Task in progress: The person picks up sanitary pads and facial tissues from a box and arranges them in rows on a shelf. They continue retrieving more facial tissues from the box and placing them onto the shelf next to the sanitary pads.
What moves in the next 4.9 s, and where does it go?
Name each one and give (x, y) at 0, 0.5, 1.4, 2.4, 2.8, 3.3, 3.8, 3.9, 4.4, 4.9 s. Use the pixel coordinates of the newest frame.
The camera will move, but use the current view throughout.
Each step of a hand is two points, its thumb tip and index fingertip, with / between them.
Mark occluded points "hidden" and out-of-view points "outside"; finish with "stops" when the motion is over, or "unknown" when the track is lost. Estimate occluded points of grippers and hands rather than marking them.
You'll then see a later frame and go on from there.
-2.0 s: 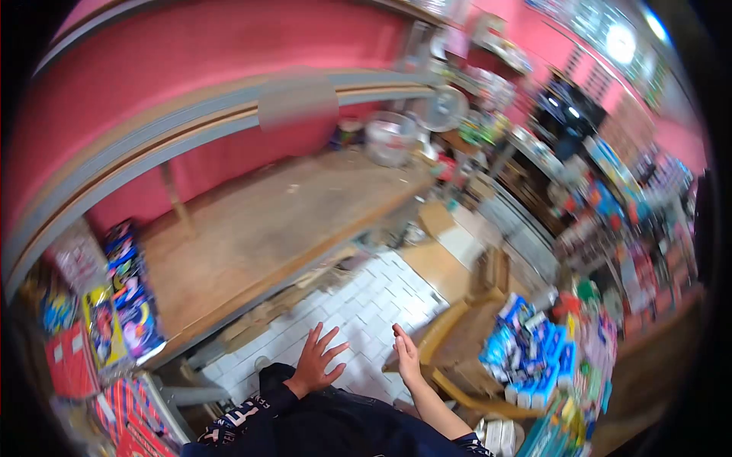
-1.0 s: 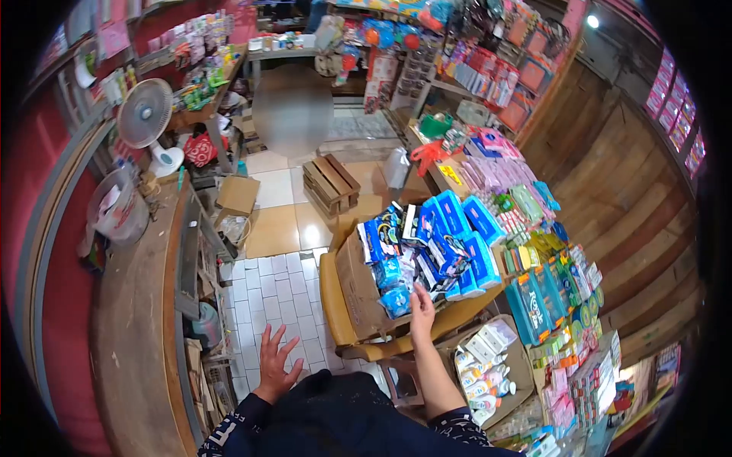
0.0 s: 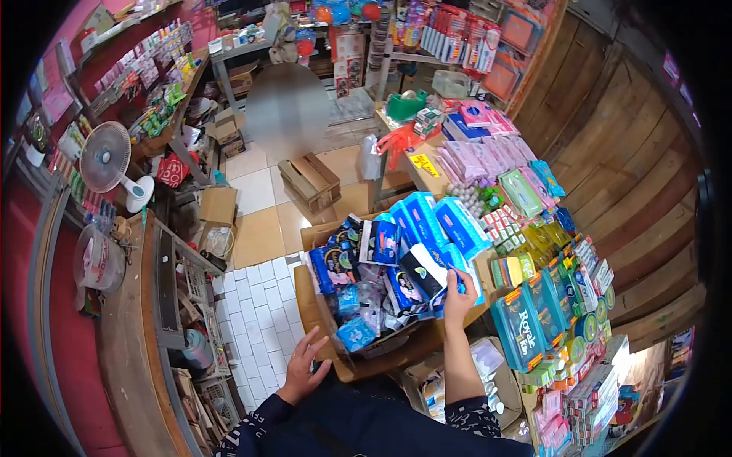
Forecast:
dark blue Relax Night sanitary pad pack: (424, 272) (326, 327) (322, 336) (270, 408) outside outside outside outside outside outside
dark blue Relax Night sanitary pad pack: (404, 290) (404, 290) (405, 300) (295, 406) outside outside outside hidden hidden hidden
left hand: (331, 363)/(326, 338) (304, 333)/(330, 328) (284, 339)/(314, 326) (243, 413)/(266, 393) outside outside outside outside outside unknown
right hand: (449, 274)/(452, 270) (359, 352)/(358, 334) (418, 290)/(419, 284) (274, 429)/(220, 390) outside unknown

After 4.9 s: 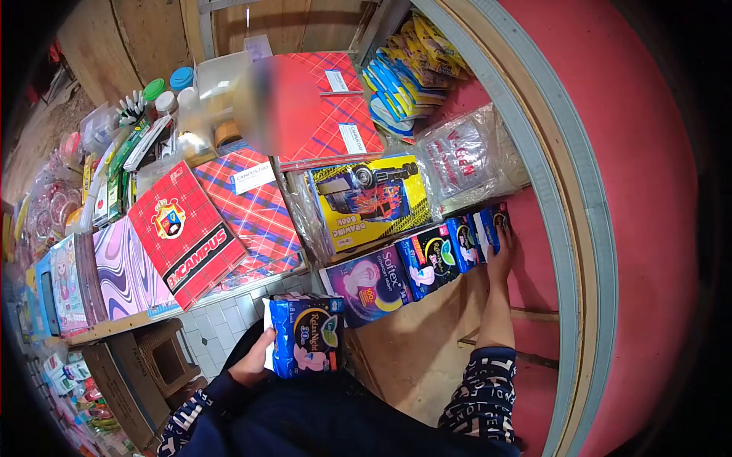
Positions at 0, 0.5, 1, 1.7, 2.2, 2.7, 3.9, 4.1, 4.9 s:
dark blue Relax Night sanitary pad pack: (304, 336) (341, 307) (407, 289) (468, 238) stops
left hand: (270, 326)/(294, 327) (310, 308)/(330, 298) (362, 330)/(361, 279) (306, 313)/(316, 286) (339, 328)/(352, 312) (377, 434)/(382, 433) outside outside outside
right hand: (490, 246)/(499, 224) (367, 324)/(397, 286) (405, 307)/(437, 281) (455, 260)/(477, 233) (451, 312)/(467, 289) outside outside outside outside

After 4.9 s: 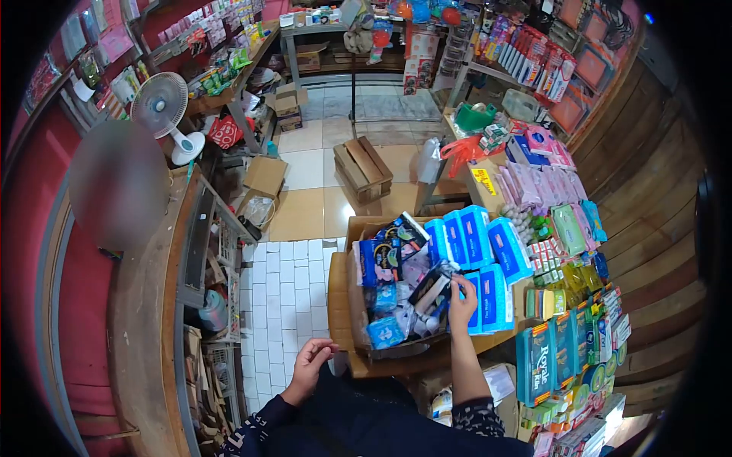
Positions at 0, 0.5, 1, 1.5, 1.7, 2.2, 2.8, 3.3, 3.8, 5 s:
dark blue Relax Night sanitary pad pack: (433, 288) (349, 338) (305, 361) (258, 391) (226, 434) outside outside outside outside outside
dark blue Relax Night sanitary pad pack: (379, 259) (379, 259) (380, 260) (268, 376) (244, 430) outside outside outside outside outside
left hand: (327, 350)/(330, 341) (344, 357)/(339, 336) (300, 378)/(299, 363) (256, 403)/(269, 389) (233, 445)/(248, 425) outside outside outside outside outside
right hand: (450, 283)/(452, 280) (373, 301)/(370, 284) (386, 245)/(389, 239) (259, 358)/(249, 354) (199, 456)/(171, 439) outside unknown

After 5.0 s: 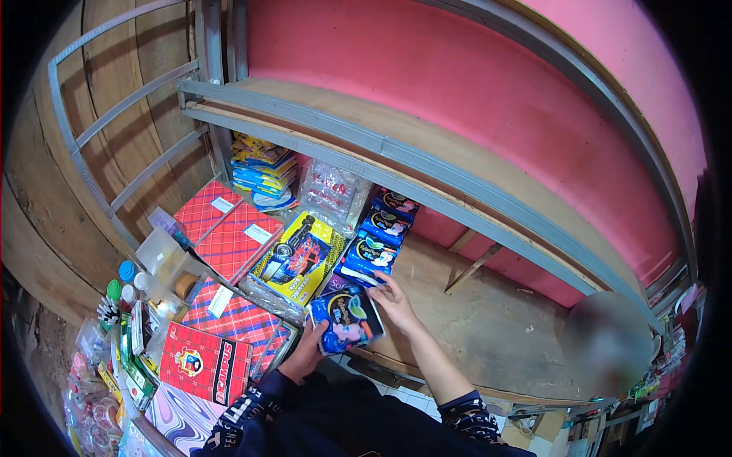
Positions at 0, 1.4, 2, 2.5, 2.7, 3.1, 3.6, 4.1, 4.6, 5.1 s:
dark blue Relax Night sanitary pad pack: (344, 319) (353, 289) stops
left hand: (326, 321)/(327, 311) (337, 325)/(310, 297) (384, 385)/(375, 357) outside outside outside outside outside outside outside/(493, 443)
right hand: (368, 295)/(370, 277) (433, 354)/(443, 340) (427, 413)/(437, 404) outside outside outside unknown

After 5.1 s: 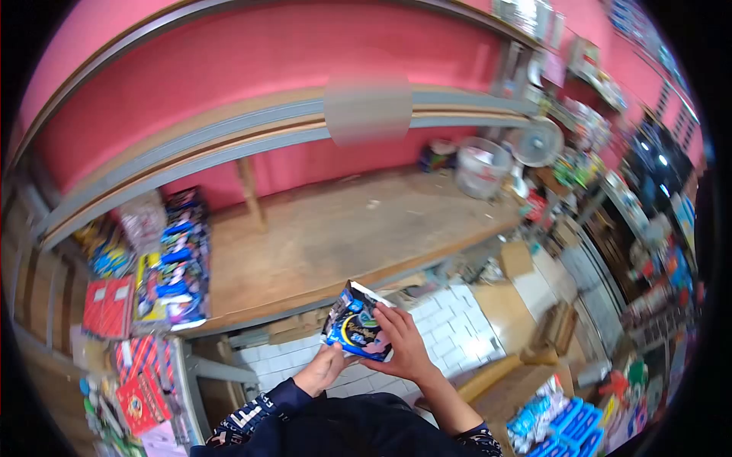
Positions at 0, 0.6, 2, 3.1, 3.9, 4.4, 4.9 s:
dark blue Relax Night sanitary pad pack: (360, 323) (227, 336) (182, 194) (180, 201) (180, 201) hidden hidden
left hand: (336, 342)/(354, 325) (202, 356)/(226, 338) (165, 309)/(166, 297) (162, 315)/(170, 302) (397, 426)/(411, 418) (457, 450)/(464, 450) (476, 394)/(475, 397)
right hand: (365, 361)/(377, 311) (246, 348)/(232, 307) (187, 197)/(183, 184) (181, 212)/(181, 191) (430, 436)/(441, 423) outside/(463, 456) (497, 417)/(516, 416)

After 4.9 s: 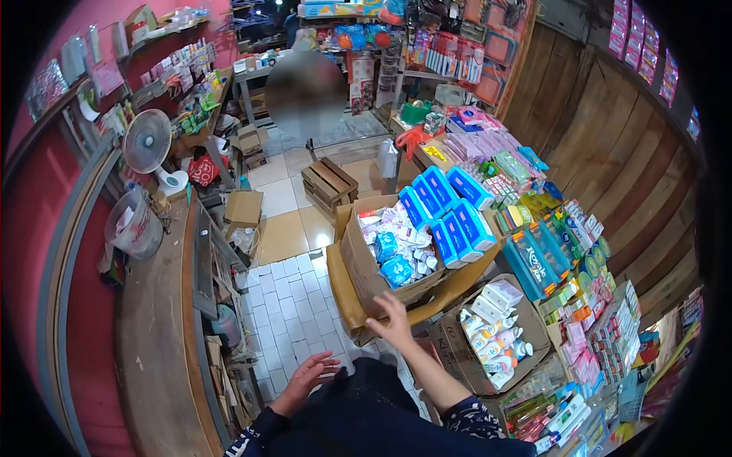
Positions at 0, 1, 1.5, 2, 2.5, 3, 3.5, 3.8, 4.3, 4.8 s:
small light blue pack: (397, 271) (349, 279) (384, 308) (311, 337) (311, 337) (311, 337) (311, 337) (306, 336) (341, 379) (268, 329)
small light blue pack: (385, 246) (385, 246) (385, 246) (383, 252) (352, 277) (324, 377) (315, 402) (314, 399) (312, 394) (310, 388)
left hand: (321, 364)/(331, 354) (361, 259)/(341, 255) (371, 272)/(382, 274) (317, 325)/(323, 327) (338, 320)/(329, 320) (321, 377)/(304, 372) (310, 389)/(298, 388) (313, 392)/(303, 393) (313, 389)/(302, 389) (306, 398)/(285, 387)
right hand: (368, 322)/(377, 299) (367, 270)/(362, 240) (380, 283)/(373, 284) (385, 251)/(376, 233) (354, 265)/(341, 251) (303, 349)/(293, 347) (306, 338)/(306, 328) (302, 339)/(295, 326) (328, 373)/(327, 368) (249, 303)/(243, 307)

